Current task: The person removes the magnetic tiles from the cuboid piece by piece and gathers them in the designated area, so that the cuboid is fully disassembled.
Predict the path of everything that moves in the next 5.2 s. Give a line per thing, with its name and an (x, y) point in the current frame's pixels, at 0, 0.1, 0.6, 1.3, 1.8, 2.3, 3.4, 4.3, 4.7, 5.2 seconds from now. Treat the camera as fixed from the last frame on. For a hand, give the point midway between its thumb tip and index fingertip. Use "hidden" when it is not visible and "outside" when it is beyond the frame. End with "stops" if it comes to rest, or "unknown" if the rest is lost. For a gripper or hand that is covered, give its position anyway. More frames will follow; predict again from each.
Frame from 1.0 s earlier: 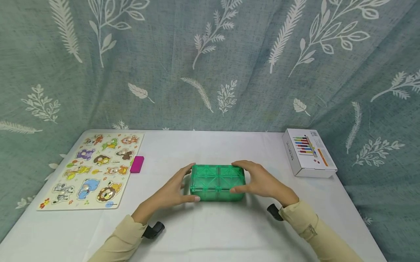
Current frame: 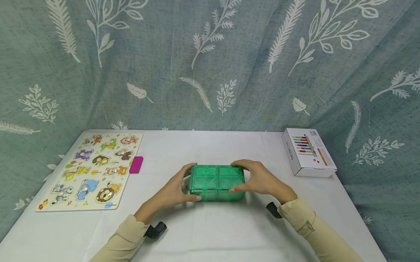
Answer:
green square magnetic tile: (231, 178) (231, 178) (230, 177) (230, 178) (230, 177) (231, 178) (230, 178) (230, 173) (230, 171) (230, 167)
right hand: (223, 177) (223, 177) (223, 177) (222, 177) (223, 177) (223, 177) (222, 177) (223, 172) (223, 171) (224, 165)

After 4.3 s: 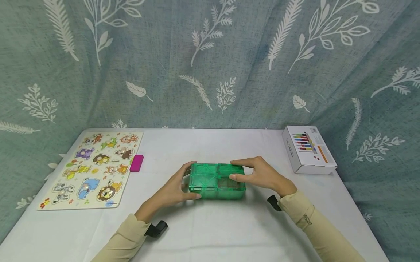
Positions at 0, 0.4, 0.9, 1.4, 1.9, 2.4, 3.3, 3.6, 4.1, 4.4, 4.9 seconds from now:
green square magnetic tile: (230, 171) (230, 169) (230, 165) (230, 161) (232, 159) (231, 159) (231, 158) (231, 157) (230, 155) (232, 149) (235, 152)
right hand: (223, 170) (223, 169) (224, 163) (227, 156) (221, 161) (219, 165) (219, 166) (218, 166) (218, 164) (221, 154) (227, 152)

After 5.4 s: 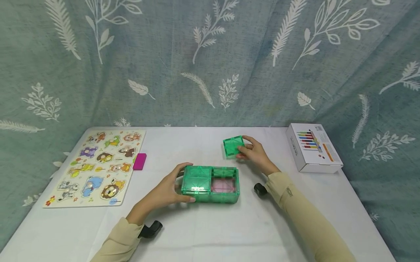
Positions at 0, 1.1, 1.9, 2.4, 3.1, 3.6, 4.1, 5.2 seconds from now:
green square magnetic tile: (234, 146) (224, 138) (219, 137) stops
right hand: (233, 141) (221, 138) (215, 142) (216, 143) (219, 143) (214, 152) (210, 164) (213, 175)

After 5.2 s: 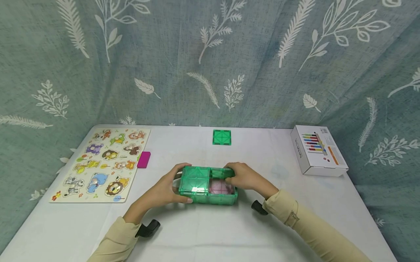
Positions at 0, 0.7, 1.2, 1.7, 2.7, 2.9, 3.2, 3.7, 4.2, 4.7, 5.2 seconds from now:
green square magnetic tile: (236, 190) (237, 190) (236, 190) (238, 191) (240, 191) (241, 191) (241, 191) (243, 192) stops
right hand: (216, 174) (217, 175) (218, 174) (219, 174) (223, 176) (225, 176) (226, 177) (227, 178) (227, 182) stops

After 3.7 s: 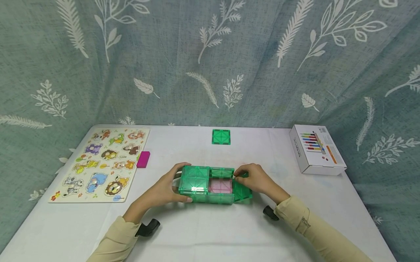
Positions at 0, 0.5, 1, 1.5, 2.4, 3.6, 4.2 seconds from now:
green square magnetic tile: (242, 191) (243, 192) (244, 192) (244, 192) (245, 194) (250, 197) (252, 191)
right hand: (226, 177) (227, 181) (227, 183) (227, 183) (229, 185) (238, 188) (243, 182)

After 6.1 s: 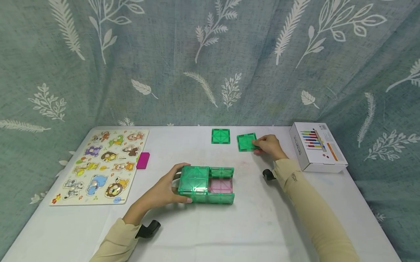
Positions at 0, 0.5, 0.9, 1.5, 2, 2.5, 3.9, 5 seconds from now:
green square magnetic tile: (247, 143) (246, 140) (245, 138) (244, 137) stops
right hand: (246, 142) (244, 140) (243, 140) (242, 141) (241, 142) (241, 142) (240, 140) (231, 144)

